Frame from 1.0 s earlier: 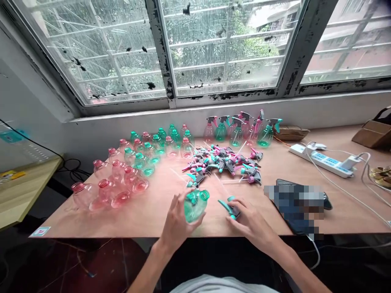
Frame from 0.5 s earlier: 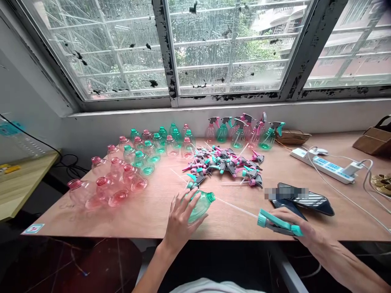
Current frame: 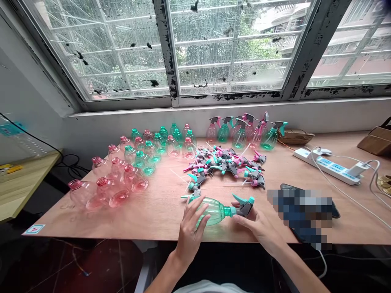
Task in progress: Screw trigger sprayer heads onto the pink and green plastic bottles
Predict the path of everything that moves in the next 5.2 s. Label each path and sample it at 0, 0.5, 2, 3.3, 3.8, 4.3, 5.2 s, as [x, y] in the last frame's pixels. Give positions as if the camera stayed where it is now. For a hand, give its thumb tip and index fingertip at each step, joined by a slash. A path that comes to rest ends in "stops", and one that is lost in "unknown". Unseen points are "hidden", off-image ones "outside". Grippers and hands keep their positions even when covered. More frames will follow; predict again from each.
teal and gray trigger sprayer head: [244, 208] [244, 208] [253, 207] stops
left hand: [207, 216]/[210, 203] [210, 214]/[199, 190] [212, 228]/[202, 192] [213, 229]/[204, 193] [211, 230]/[202, 193] [211, 229]/[201, 192] [212, 229]/[199, 191]
right hand: [234, 215]/[231, 204] [231, 214]/[227, 210] [236, 213]/[237, 210] [238, 209]/[239, 207] stops

